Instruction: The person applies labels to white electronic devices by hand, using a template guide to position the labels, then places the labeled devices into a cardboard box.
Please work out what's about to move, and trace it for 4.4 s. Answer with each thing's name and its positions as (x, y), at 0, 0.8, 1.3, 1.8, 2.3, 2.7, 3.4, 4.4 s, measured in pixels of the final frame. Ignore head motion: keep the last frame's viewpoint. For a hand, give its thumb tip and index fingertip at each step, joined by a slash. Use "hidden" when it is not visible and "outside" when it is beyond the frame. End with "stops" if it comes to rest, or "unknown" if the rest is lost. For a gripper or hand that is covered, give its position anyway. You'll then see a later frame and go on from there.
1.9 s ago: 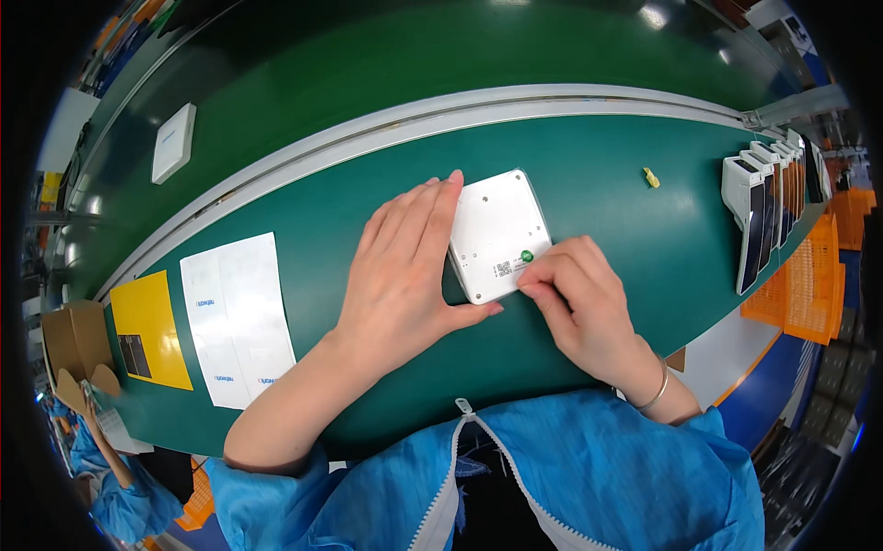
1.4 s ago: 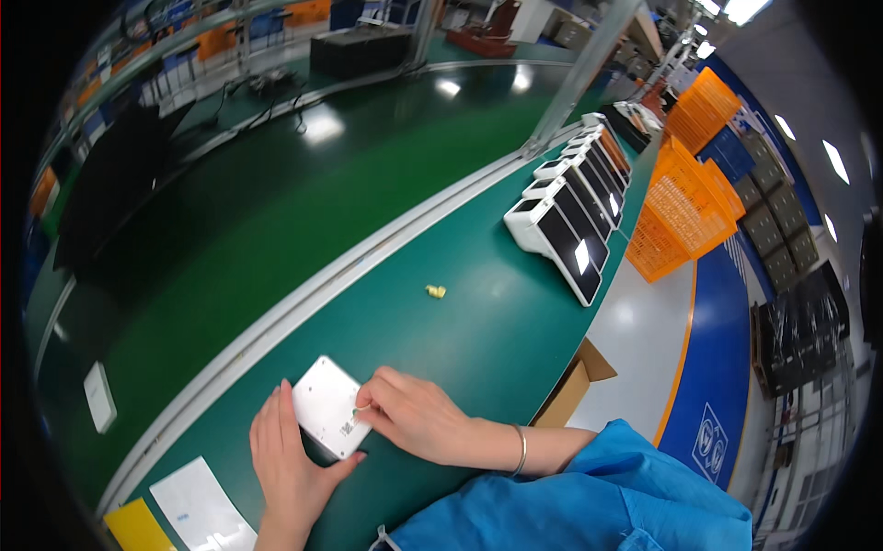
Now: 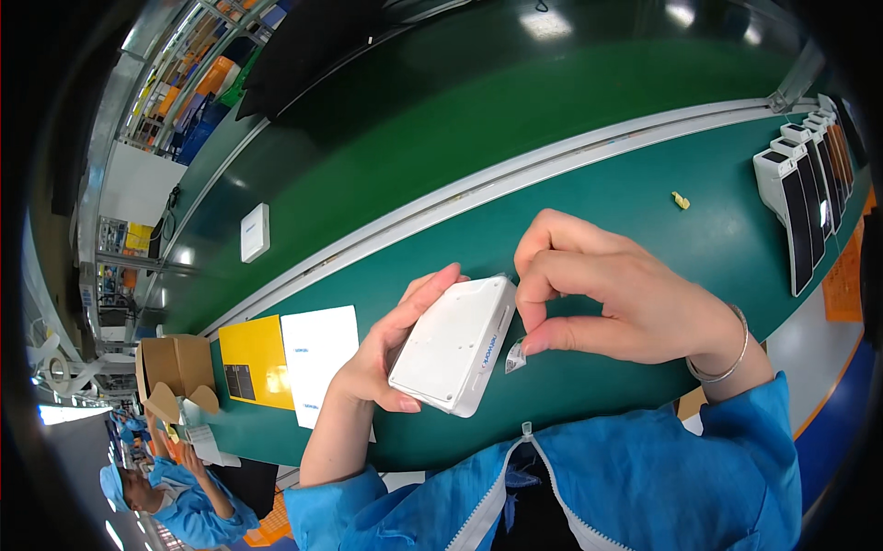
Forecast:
white square electronic device: (453, 344) (476, 328) (511, 301) (514, 305) (523, 305) stops
small QR sticker with green dot: (516, 358) (518, 326) hidden hidden hidden hidden hidden hidden
white label backing sheet: (322, 361) (322, 361) (332, 374) (339, 382) (343, 366) (333, 360) (306, 335) (299, 349)
white network logo label with cutouts: hidden hidden hidden hidden hidden hidden (313, 277) (303, 297)
left hand: (412, 413)/(454, 274) (463, 410)/(455, 258) (514, 350)/(458, 257) (338, 313)/(329, 303) (332, 335)/(307, 307) (347, 328)/(310, 297) (295, 305)/(302, 275) (282, 317)/(277, 271)
right hand: (533, 350)/(544, 324) (508, 355)/(545, 322) (596, 304)/(621, 302) (559, 346)/(575, 345) (472, 371)/(471, 341) (355, 326)/(329, 303) (346, 303)/(340, 249) (321, 299)/(307, 246)

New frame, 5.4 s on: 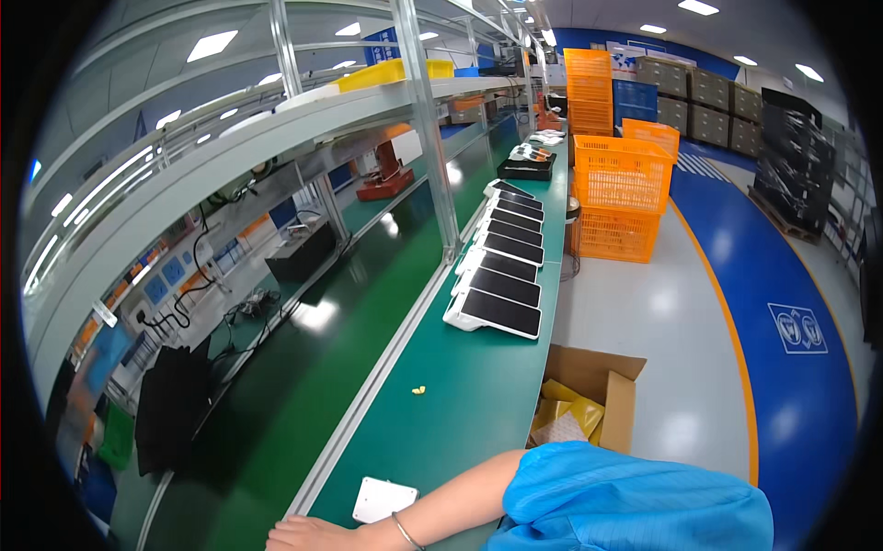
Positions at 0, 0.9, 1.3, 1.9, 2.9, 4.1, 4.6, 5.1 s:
white label backing sheet: hidden outside outside (235, 533) outside stops
white network logo label with cutouts: hidden outside outside (223, 545) (349, 445) (389, 496) stops
left hand: outside outside outside outside (414, 542)/(339, 516) outside/(404, 546) outside/(404, 544) outside/(407, 534)
right hand: outside outside outside (227, 547)/(239, 544) (365, 438)/(370, 432) (397, 480)/(402, 474) stops

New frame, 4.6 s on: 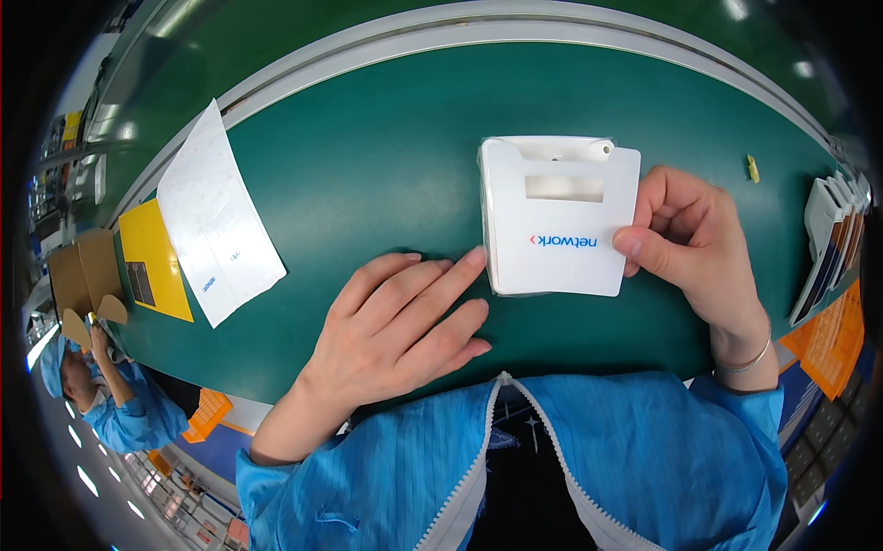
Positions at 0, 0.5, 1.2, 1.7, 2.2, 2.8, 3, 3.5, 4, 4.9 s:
white square electronic device: (549, 214) (556, 217) (559, 224) (553, 216) (544, 227) (537, 217) (531, 221) (532, 231) (539, 233) (554, 224)
white network logo label with cutouts: (563, 220) (569, 226) (567, 232) (563, 229) (547, 237) (536, 224) (529, 229) (529, 240) (538, 244) (555, 227)
left hand: (477, 341)/(472, 304) (482, 341)/(497, 296) (487, 346)/(510, 295) (513, 302)/(500, 208) (500, 306)/(498, 168) (481, 312)/(493, 159) (478, 302)/(495, 166) (481, 302)/(500, 175) (479, 310)/(512, 237) (463, 223)/(451, 188)
right hand: (616, 239)/(630, 234) (613, 246)/(634, 239) (610, 249)/(633, 243) (608, 247)/(628, 242) (602, 245)/(625, 247) (613, 276)/(659, 245) (598, 282)/(647, 240) (618, 192)/(648, 172) (634, 224)/(619, 174) (564, 309)/(606, 145)

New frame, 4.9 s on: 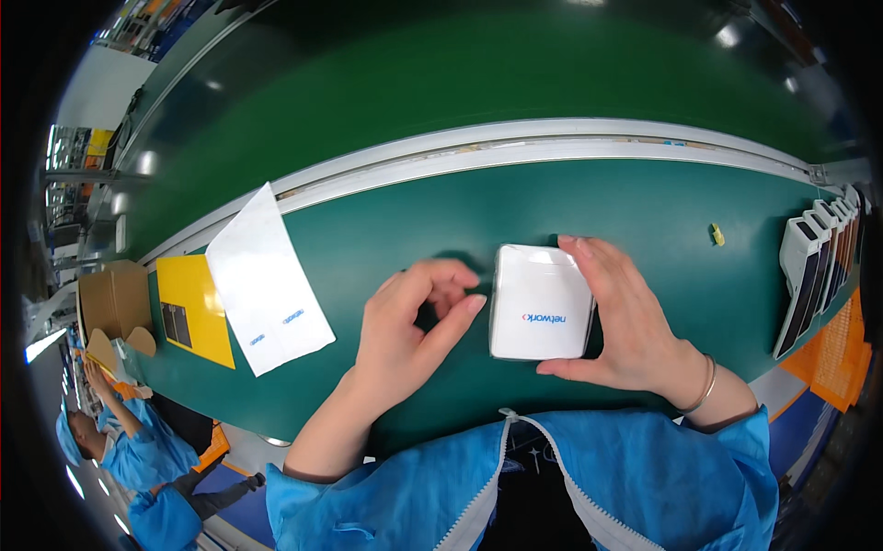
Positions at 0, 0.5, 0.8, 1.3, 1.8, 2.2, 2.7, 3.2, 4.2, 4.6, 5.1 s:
white square electronic device: (542, 303) (528, 390) (569, 371) (528, 246) (226, 118) (183, 172) stops
white label backing sheet: (266, 282) (266, 282) (266, 282) (266, 282) (266, 282) (266, 282) (275, 273) (270, 308) (376, 316) (392, 316) (385, 321)
white network logo label with cutouts: (542, 306) (530, 396) (578, 369) (348, 206) (223, 117) (182, 170) stops
left hand: (473, 305)/(464, 279) (495, 427)/(573, 272) (506, 426)/(604, 240) (482, 219)/(559, 231) (279, 91)/(207, 95) (140, 138)/(103, 154) (286, 216)/(251, 186) (290, 234)/(253, 198) (408, 280)/(393, 201) (424, 268)/(406, 188) (420, 259)/(403, 184)
right hand: (552, 368)/(576, 245) (549, 420)/(546, 409) (591, 451)/(585, 317) (679, 223)/(626, 194) (655, 214)/(634, 188) (663, 202)/(641, 172) (654, 173)/(649, 140) (642, 165)/(656, 177) (719, 244)/(722, 216) (723, 220)/(722, 210) (726, 223)/(727, 218)

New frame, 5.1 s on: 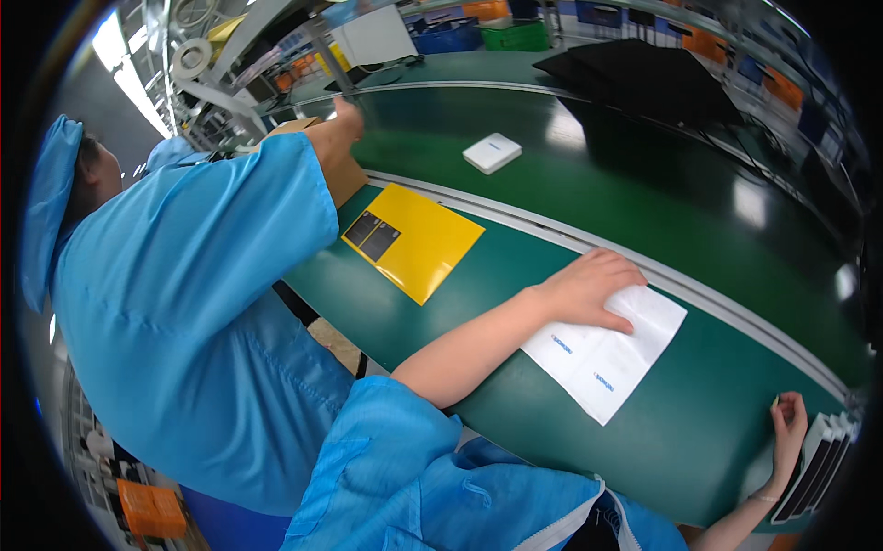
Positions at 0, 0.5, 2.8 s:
white label backing sheet: (607, 344) (660, 376) (608, 349)
left hand: (627, 330)/(643, 283) (597, 301)/(631, 271) (620, 327)/(632, 287)
right hand: (779, 407)/(781, 404) (800, 408)/(800, 403) unknown

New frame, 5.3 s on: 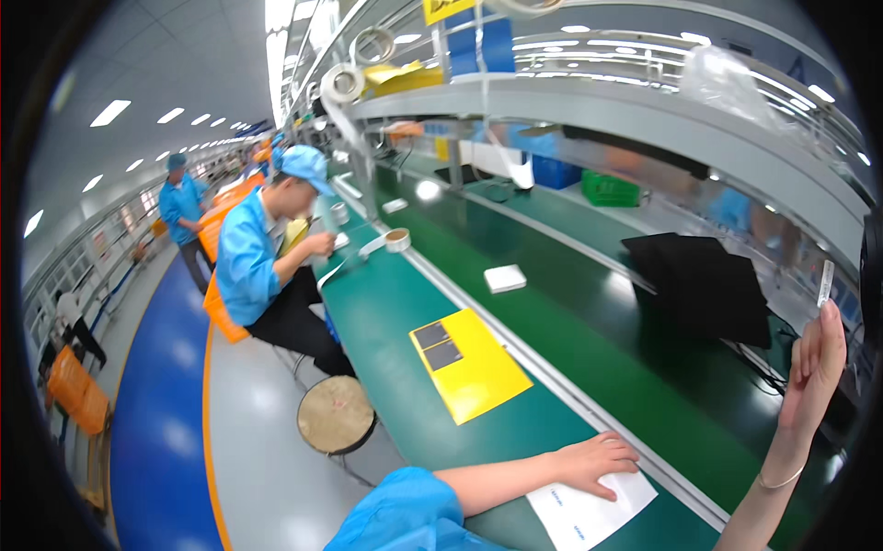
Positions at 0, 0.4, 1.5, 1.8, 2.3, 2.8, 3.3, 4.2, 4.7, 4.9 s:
white label backing sheet: (590, 504) (586, 506) (578, 526) (578, 527) (584, 515) (585, 504) (586, 505) (577, 503) (560, 485) (547, 482)
small white barcode label: (825, 282) (550, 327) (470, 355) (469, 355) (493, 346) (498, 326) (498, 327) (497, 333) (468, 335) (452, 340)
left hand: (607, 496)/(632, 467) (606, 499)/(630, 468) (622, 494)/(630, 482) (623, 494)/(631, 482) (609, 507)/(640, 475) (613, 505)/(645, 468) (629, 477)/(643, 467) (616, 505)/(647, 469) (526, 390)/(538, 379) (439, 310)/(445, 314)
right hand: (822, 303)/(810, 305) (553, 331)/(553, 338) (468, 331)/(472, 338) (469, 332)/(473, 339) (475, 328)/(475, 335) (476, 314)/(479, 323) (477, 315)/(480, 326) (476, 321)/(479, 330) (469, 322)/(468, 331) (458, 322)/(458, 332)

